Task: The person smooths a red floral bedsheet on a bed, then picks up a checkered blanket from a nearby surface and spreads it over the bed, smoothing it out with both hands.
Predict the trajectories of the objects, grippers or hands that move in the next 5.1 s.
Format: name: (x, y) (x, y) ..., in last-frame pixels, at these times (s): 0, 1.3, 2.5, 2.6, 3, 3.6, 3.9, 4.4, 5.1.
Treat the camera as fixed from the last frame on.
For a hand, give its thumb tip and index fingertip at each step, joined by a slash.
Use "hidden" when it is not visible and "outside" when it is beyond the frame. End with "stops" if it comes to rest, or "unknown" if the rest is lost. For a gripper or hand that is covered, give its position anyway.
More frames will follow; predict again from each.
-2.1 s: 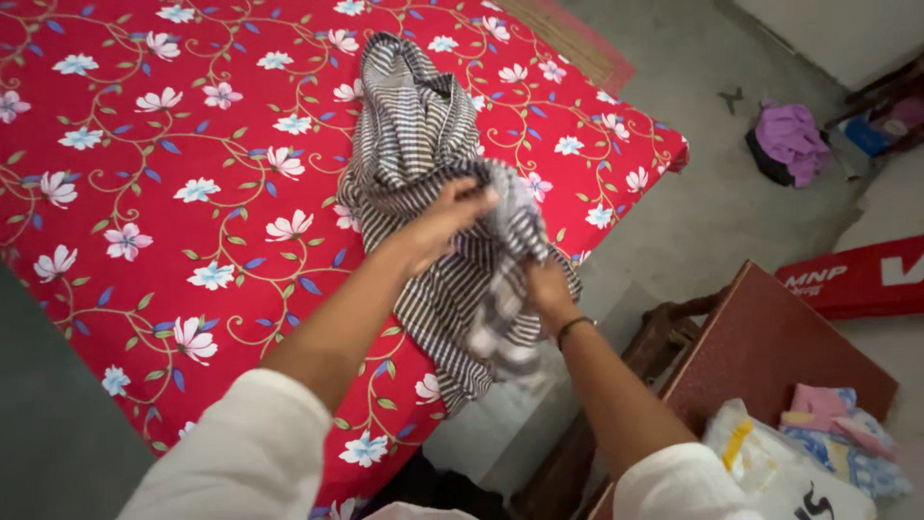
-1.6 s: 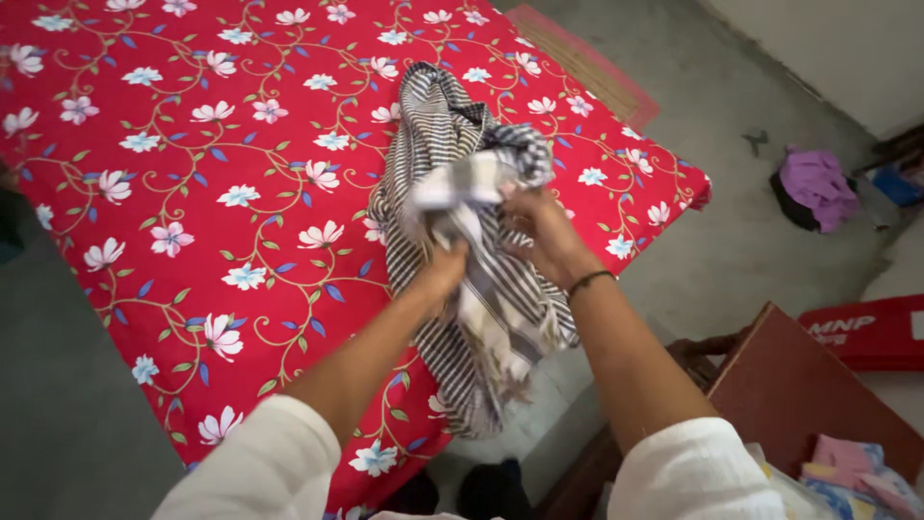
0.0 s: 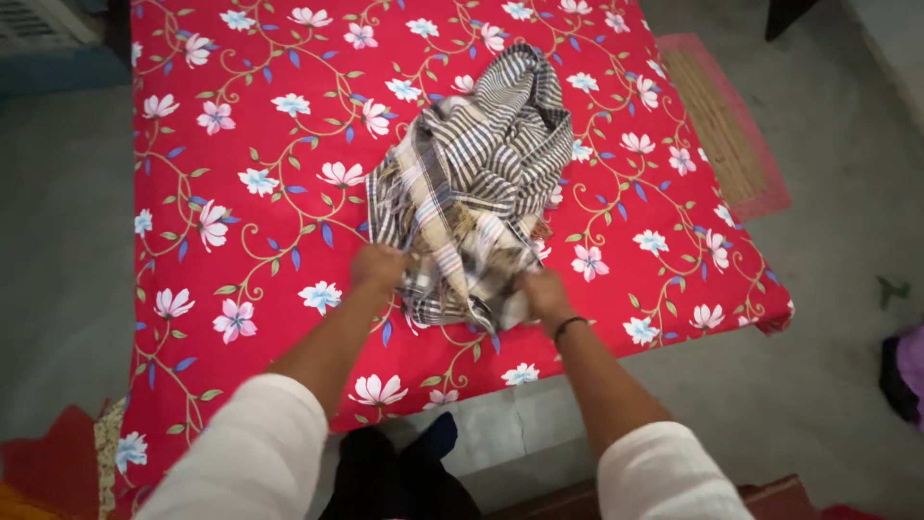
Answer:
checkered blanket: (474, 188) (430, 175) (441, 165) (442, 168) (434, 150) (433, 133) (441, 120) (449, 69) (457, 99)
left hand: (419, 260)/(399, 268) (443, 213)/(434, 183) (446, 142)/(428, 104) (450, 148)/(430, 102) (383, 157)/(367, 133) (389, 175)/(352, 143) (390, 169)/(386, 177) (407, 226)/(383, 186) (407, 234)/(380, 201)
right hand: (519, 277)/(517, 284) (537, 58)/(538, 45) (519, 161)/(501, 168) (514, 168)/(499, 174) outside (446, 156)/(478, 143) (475, 103)/(489, 107) (431, 169)/(467, 124) (429, 242)/(420, 207)

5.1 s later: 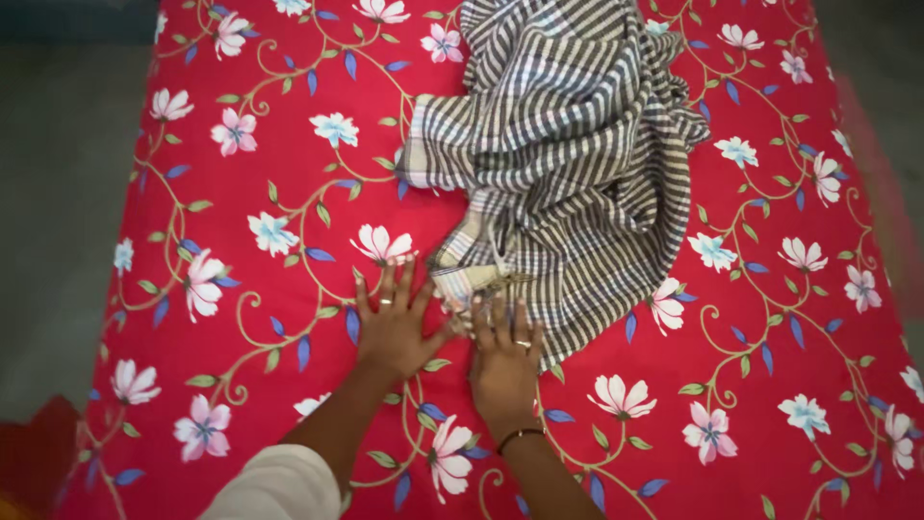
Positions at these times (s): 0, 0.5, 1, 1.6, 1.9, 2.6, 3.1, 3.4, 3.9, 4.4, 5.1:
checkered blanket: (563, 159) (564, 198) (561, 230) (565, 257) (568, 260) (571, 272) (586, 289) (600, 309) (602, 324) (580, 321) (502, 359)
left hand: (454, 330)/(427, 274) (455, 298)/(431, 263) (549, 458)/(522, 431) (471, 349)/(489, 324) (399, 315)/(417, 292) (472, 443)/(466, 425) (484, 370)/(482, 364) (466, 376)/(473, 368) (513, 477)/(508, 464) (388, 384)/(424, 363) (293, 448)/(242, 382)
right hand: (482, 348)/(479, 300) (526, 471)/(506, 458) (701, 452)/(692, 449) (695, 434)/(677, 422) (799, 423)/(800, 406) (706, 430)/(716, 401) (624, 473)/(631, 412) (512, 452)/(536, 395) (555, 422)/(551, 398) (544, 393)/(520, 397) (369, 414)/(359, 368)

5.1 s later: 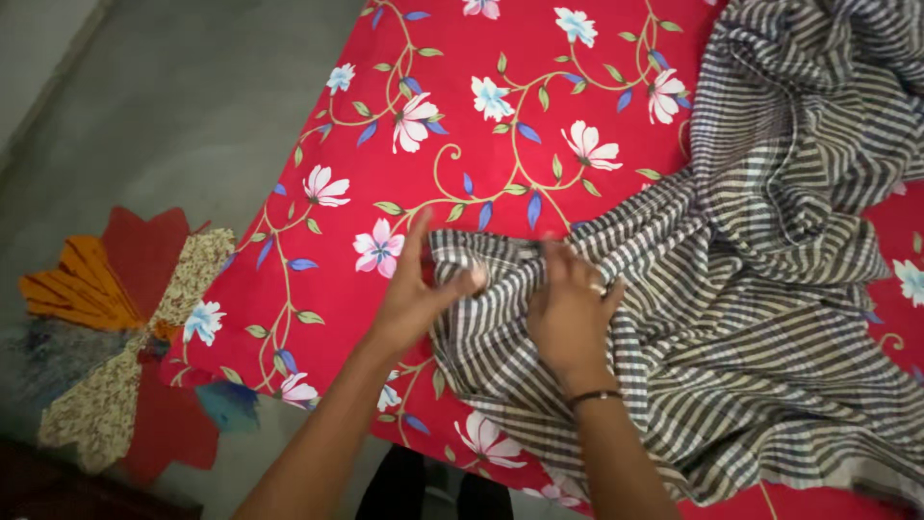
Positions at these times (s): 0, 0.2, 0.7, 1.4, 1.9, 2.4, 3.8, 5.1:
checkered blanket: (729, 274) (713, 275) (666, 250) (615, 256) (566, 226) (540, 220) (541, 230) (559, 315)
left hand: (480, 286)/(431, 218) (493, 283)/(466, 233) (436, 295)/(413, 285) (319, 336)/(303, 337) (316, 303)/(324, 313) (340, 302)/(344, 262) (284, 278)/(284, 293) (297, 279)/(290, 285)
right hand: (541, 291)/(550, 244) (544, 283)/(550, 251) (551, 207)/(545, 187) (641, 154)/(666, 123) (452, 147)/(440, 92) (371, 240)/(357, 224) (517, 333)/(487, 303) (507, 444)/(499, 405)

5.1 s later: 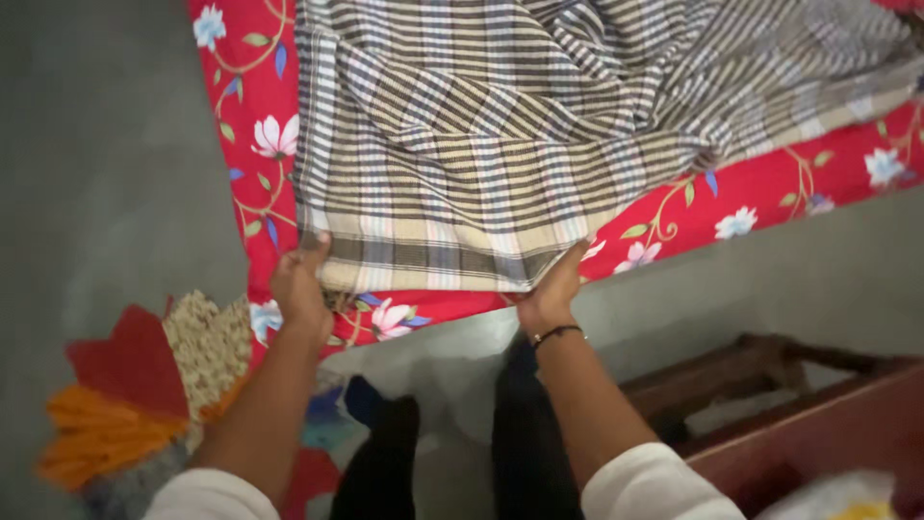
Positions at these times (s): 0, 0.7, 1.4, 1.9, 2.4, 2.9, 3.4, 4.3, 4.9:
checkered blanket: (563, 108) (520, 163) (493, 187) (430, 185) (426, 158) (518, 350) outside outside outside
left hand: (317, 240)/(314, 250) (317, 330)/(301, 320) (292, 281)/(306, 274) (196, 181)/(222, 180) (228, 144)/(269, 160) (323, 263)/(341, 263) outside (354, 470)/(355, 452) (477, 456)/(471, 409)
right hand: (584, 243)/(553, 230) (540, 318)/(552, 315) (310, 364)/(314, 349) (309, 368)/(313, 358) (265, 205)/(304, 176) (333, 407)/(398, 394) outside outside outside

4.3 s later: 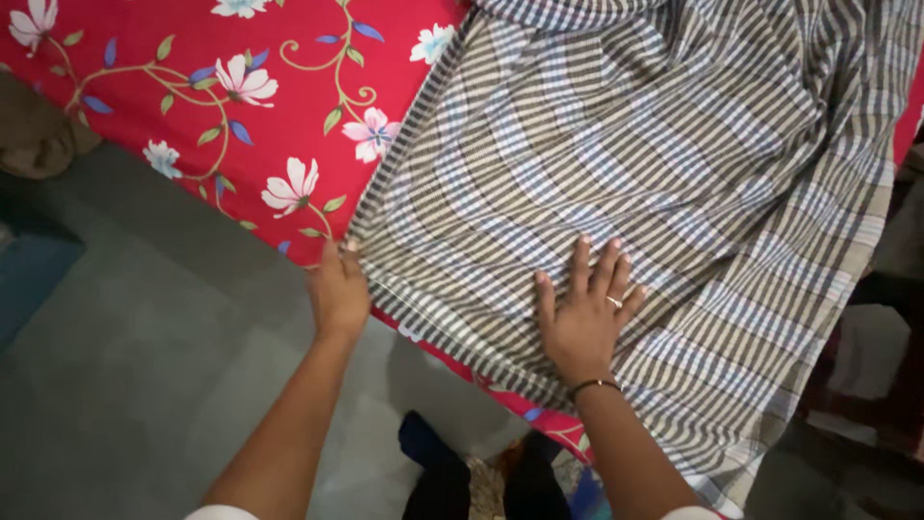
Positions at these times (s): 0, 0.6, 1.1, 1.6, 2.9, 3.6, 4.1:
checkered blanket: (657, 195) (661, 188) (649, 167) (627, 171) (574, 233) (564, 245) (600, 255)
left hand: (350, 240)/(345, 236) (430, 153)/(400, 128) (394, 151)/(372, 144) (389, 148)/(373, 135) (573, 240)/(590, 202) stops
right hand: (540, 278)/(588, 241) (545, 278)/(586, 245) (594, 230)/(644, 226) (625, 275)/(681, 264) (747, 457)/(727, 463) (733, 498)/(743, 502) (699, 447)/(758, 463)

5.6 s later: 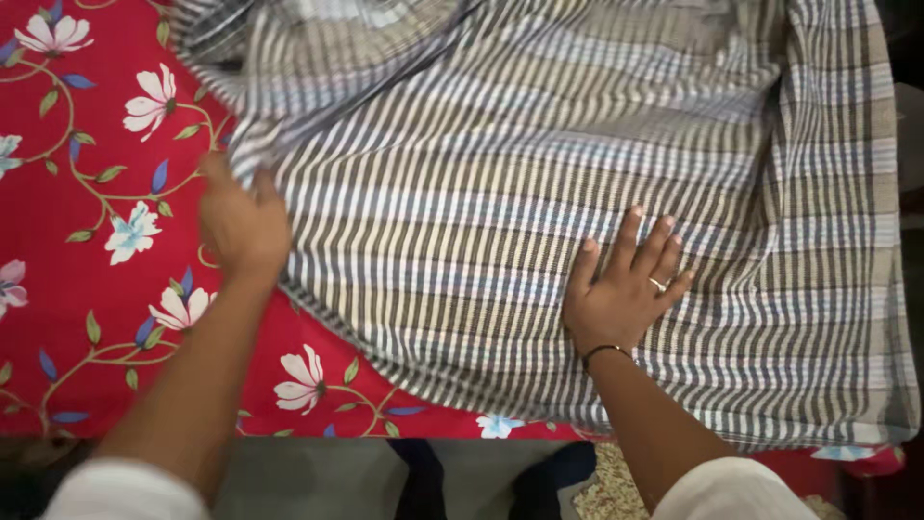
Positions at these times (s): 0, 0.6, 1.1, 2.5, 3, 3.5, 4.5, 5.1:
checkered blanket: (570, 202) (563, 184) (529, 185) (468, 205) (467, 189) (476, 143) (423, 109) (326, 98)
left hand: (269, 172)/(229, 170) (297, 94)/(248, 86) (152, 145)/(128, 162) (222, 217)/(190, 181) (219, 185)/(225, 171) (201, 180)/(232, 186) (237, 34)/(257, 68) (64, 101)/(26, 72)
right hand: (592, 244)/(637, 212) (591, 246)/(634, 214) (591, 245)/(634, 214) (364, 262)/(383, 235) (240, 120)/(257, 30) (247, 96)/(285, 78) (279, 30)/outside (269, 34)/outside

